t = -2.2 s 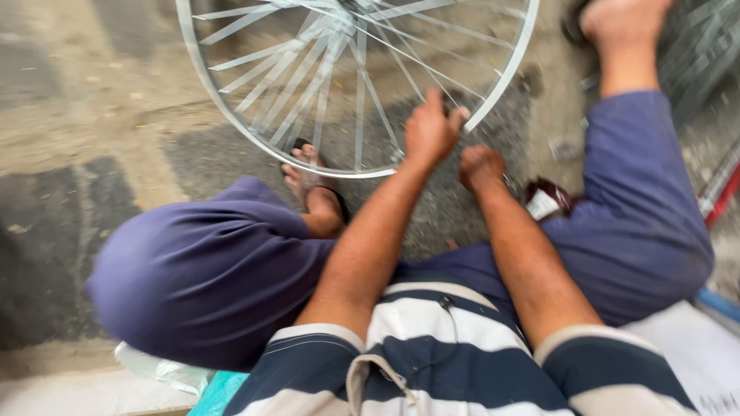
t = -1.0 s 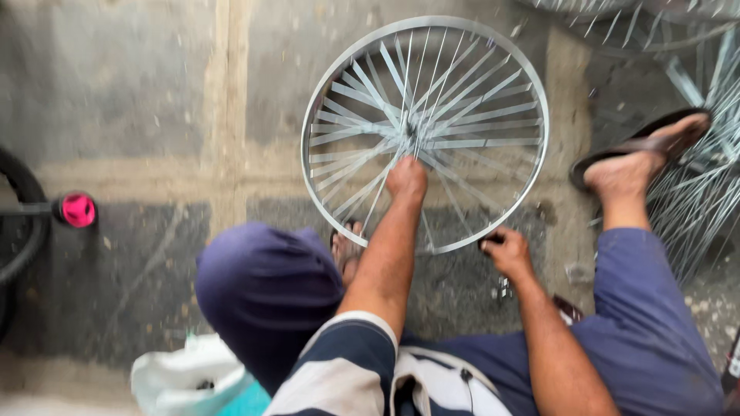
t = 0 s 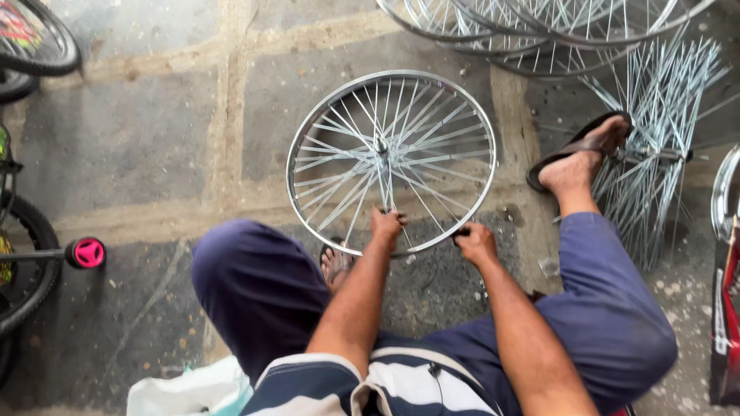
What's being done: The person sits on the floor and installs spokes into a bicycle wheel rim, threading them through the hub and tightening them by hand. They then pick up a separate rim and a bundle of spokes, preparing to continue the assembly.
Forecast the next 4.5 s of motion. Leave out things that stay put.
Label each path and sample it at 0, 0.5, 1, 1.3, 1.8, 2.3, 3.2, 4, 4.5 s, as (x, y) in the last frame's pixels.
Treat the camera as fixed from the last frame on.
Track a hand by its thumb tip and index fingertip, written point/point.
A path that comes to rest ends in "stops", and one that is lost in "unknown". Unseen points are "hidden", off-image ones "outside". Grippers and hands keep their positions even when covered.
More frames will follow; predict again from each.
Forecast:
silver spoked bicycle wheel: (388, 159) (394, 159) (389, 156) (385, 168) (379, 180) (377, 177) (373, 181) (374, 176) (374, 166)
left hand: (397, 205)/(391, 205) (423, 232)/(413, 227) (433, 237)/(422, 232) (439, 231)/(429, 229) (438, 228)/(429, 231) (436, 226)/(429, 229) (440, 232)/(433, 224) (442, 232)/(426, 220) (443, 231)/(426, 217)
right hand: (456, 236)/(455, 230) (455, 239)/(454, 232) (449, 253)/(449, 248) (439, 259)/(445, 255) (447, 246)/(456, 246) (448, 245)/(454, 243) (442, 237)/(448, 238) (485, 282)/(487, 276) (494, 254)/(499, 256)

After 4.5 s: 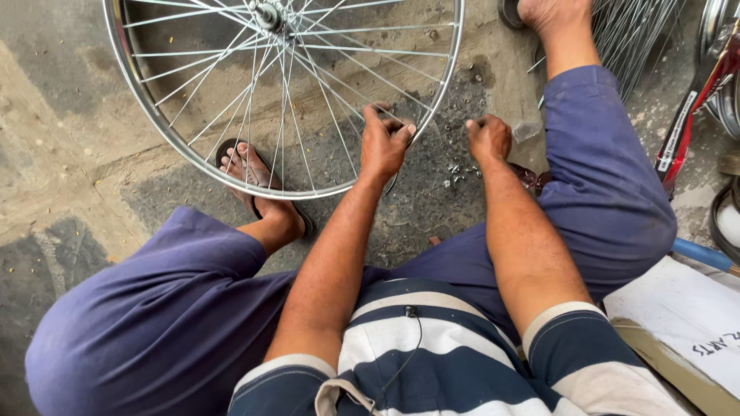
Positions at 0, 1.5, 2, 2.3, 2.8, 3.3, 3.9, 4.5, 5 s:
small metal spoke nipple: hidden (429, 119) (425, 120) (427, 127) (461, 107) hidden hidden hidden hidden
left hand: (414, 127)/(385, 108) (418, 116)/(422, 111) (421, 125)/(421, 111) (422, 127)/(424, 117) (413, 124)/(412, 110) (412, 123)/(409, 112) (387, 119)/(390, 134) stops
right hand: (470, 124)/(475, 124) (436, 120)/(438, 113) (434, 126)/(430, 115) (428, 130)/(431, 122) (460, 102)/(463, 94) (459, 109)/(472, 92) (432, 107)/(434, 99) (466, 102)/(467, 100) (415, 101)/(415, 95)

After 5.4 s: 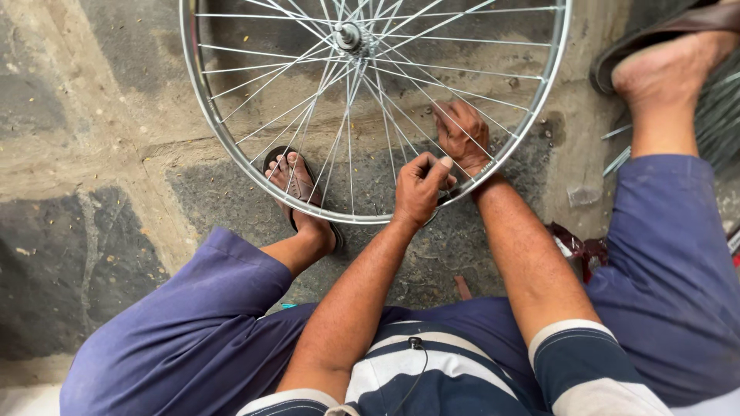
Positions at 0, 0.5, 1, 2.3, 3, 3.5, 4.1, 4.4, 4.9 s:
silver spoked bicycle wheel: (362, 49) (354, 48) (356, 60) (363, 55) (362, 54) (354, 62) (357, 73) (354, 72) (344, 55)
small metal spoke nipple: hidden hidden (553, 61) (487, 168) (501, 173) (460, 187) (465, 179) (465, 178) hidden
left hand: (449, 160)/(443, 177) (441, 162)/(440, 170) (445, 170)/(444, 178) (485, 166)/(487, 156) (435, 156)/(412, 135) (448, 150)/(434, 142) (455, 152)/(441, 144) (452, 151)/(440, 145) (454, 161)/(438, 145)
right hand: (437, 116)/(436, 102) (466, 137)/(467, 132) (557, 61)/(561, 64) (493, 178)/(493, 167) (505, 178)/(514, 171) (458, 192)/(466, 187) (463, 176)/(479, 182) (464, 178)/(474, 182) (456, 182)/(462, 169)

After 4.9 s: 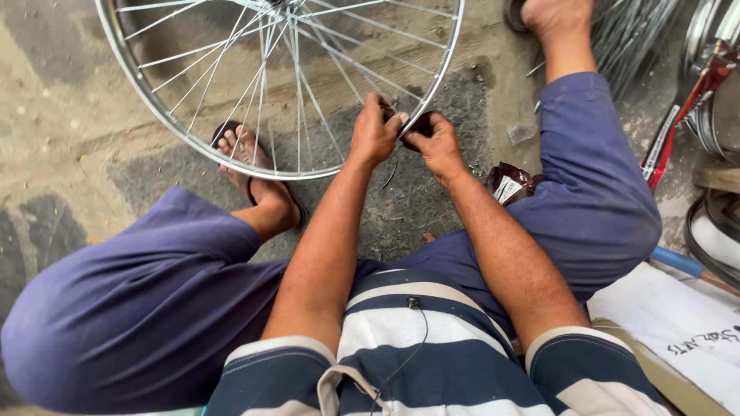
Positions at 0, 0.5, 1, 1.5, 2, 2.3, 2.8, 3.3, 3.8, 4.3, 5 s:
silver spoked bicycle wheel: (281, 23) (283, 7) outside outside outside outside (290, 2) (291, 9) (287, 8) (284, 4) outside
right hand: (407, 134)/(410, 122) (462, 120)/(470, 117) (479, 70)/(486, 65) (472, 78)/(472, 78) (451, 93)/(452, 84) (458, 95)/(457, 88) (466, 100)/(466, 92) (515, 47)/(515, 41) (473, 116)/(482, 102) (476, 91)/(479, 84) (468, 90)/(470, 82)

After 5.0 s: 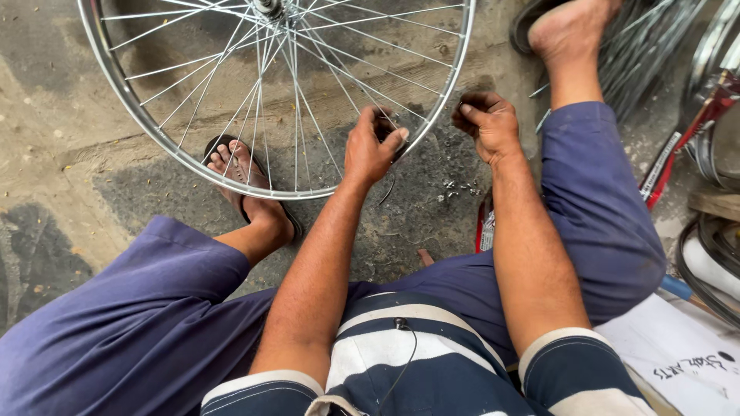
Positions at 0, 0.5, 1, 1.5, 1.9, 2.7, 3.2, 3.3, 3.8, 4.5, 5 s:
silver spoked bicycle wheel: (276, 25) (311, 62) (311, 62) (311, 62) (311, 62) (311, 62) (311, 62) (311, 62) (311, 62) (281, 22) (281, 22)
small metal spoke nipple: hidden (464, 126) (470, 143) (470, 148) (468, 151) hidden hidden hidden hidden hidden hidden
left hand: (405, 134)/(387, 114) (454, 136)/(455, 126) (463, 146)/(465, 137) (466, 151)/(467, 142) (466, 151)/(462, 143) (435, 134)/(426, 135) (423, 129)/(433, 123) (423, 128)/(431, 118) (385, 98)/(382, 91) (358, 94)/(348, 77) (420, 128)/(423, 117)
right hand: (466, 106)/(467, 99) (476, 123)/(474, 113) (478, 139)/(477, 131) (478, 143)/(477, 136) (479, 144)/(479, 137) (483, 134)/(480, 128) (457, 175)/(459, 170) (453, 170)/(454, 170) (459, 148)/(458, 148) (437, 143)/(437, 132) (426, 137)/(425, 127)

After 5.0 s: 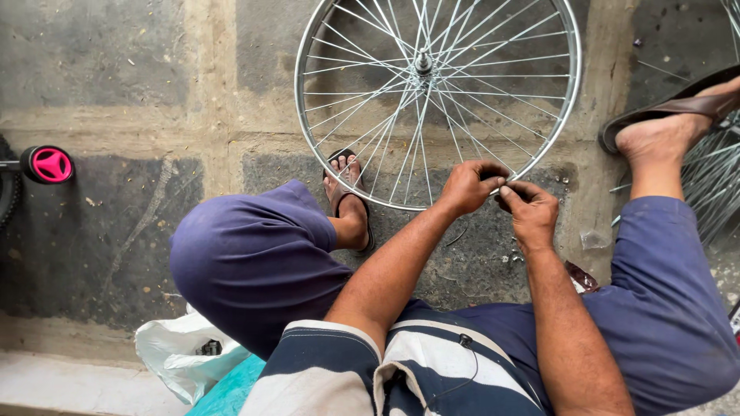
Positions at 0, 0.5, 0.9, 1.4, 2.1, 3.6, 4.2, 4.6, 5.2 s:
silver spoked bicycle wheel: (430, 72) (432, 72) (432, 73) (432, 73) (431, 95) (421, 101) (437, 79) (443, 78) (436, 84)
left hand: (503, 179)/(507, 172) (434, 116)/(417, 108) (440, 111)/(420, 101) (437, 142)/(429, 145) (462, 184)/(453, 183) (481, 188)/(470, 175) (480, 197)/(471, 177) (476, 200)/(465, 179) (478, 197)/(464, 178)
right hand: (505, 188)/(507, 181) (514, 208)/(515, 208) (501, 235)/(505, 231) (493, 203)/(492, 199) (495, 203)/(502, 198) (484, 196)/(490, 195) (482, 216)/(486, 209) (480, 186)/(481, 181) (494, 202)/(493, 195)

